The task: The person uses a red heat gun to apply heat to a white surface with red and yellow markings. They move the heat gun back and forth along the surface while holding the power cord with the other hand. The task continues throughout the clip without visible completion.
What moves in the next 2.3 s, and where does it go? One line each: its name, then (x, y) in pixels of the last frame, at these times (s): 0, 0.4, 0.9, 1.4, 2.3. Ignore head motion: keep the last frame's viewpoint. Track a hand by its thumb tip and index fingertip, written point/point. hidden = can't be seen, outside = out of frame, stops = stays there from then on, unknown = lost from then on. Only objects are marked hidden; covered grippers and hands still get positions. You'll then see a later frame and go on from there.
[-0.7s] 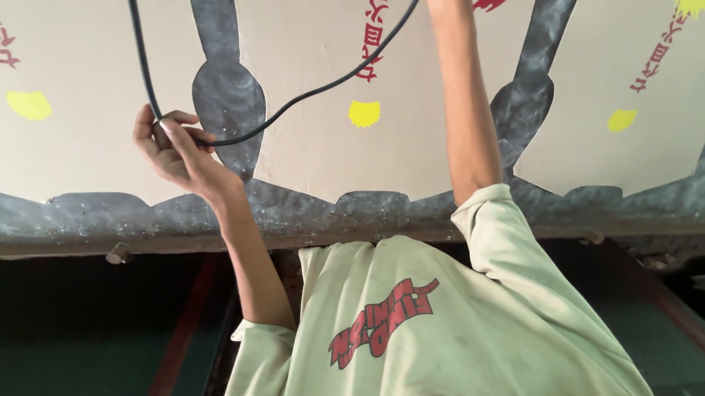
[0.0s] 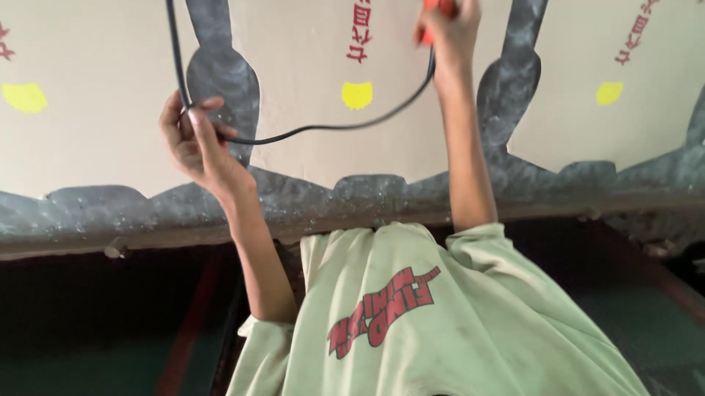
red heat gun: hidden (464, 137) (516, 193) (432, 127) (424, 83)
black power cord: (256, 142) (289, 182) (319, 199) (297, 196) (285, 172)
left hand: (195, 110)/(184, 95) (234, 126)/(236, 114) (253, 148)/(266, 144) (210, 154)/(225, 148) (213, 143)/(230, 138)

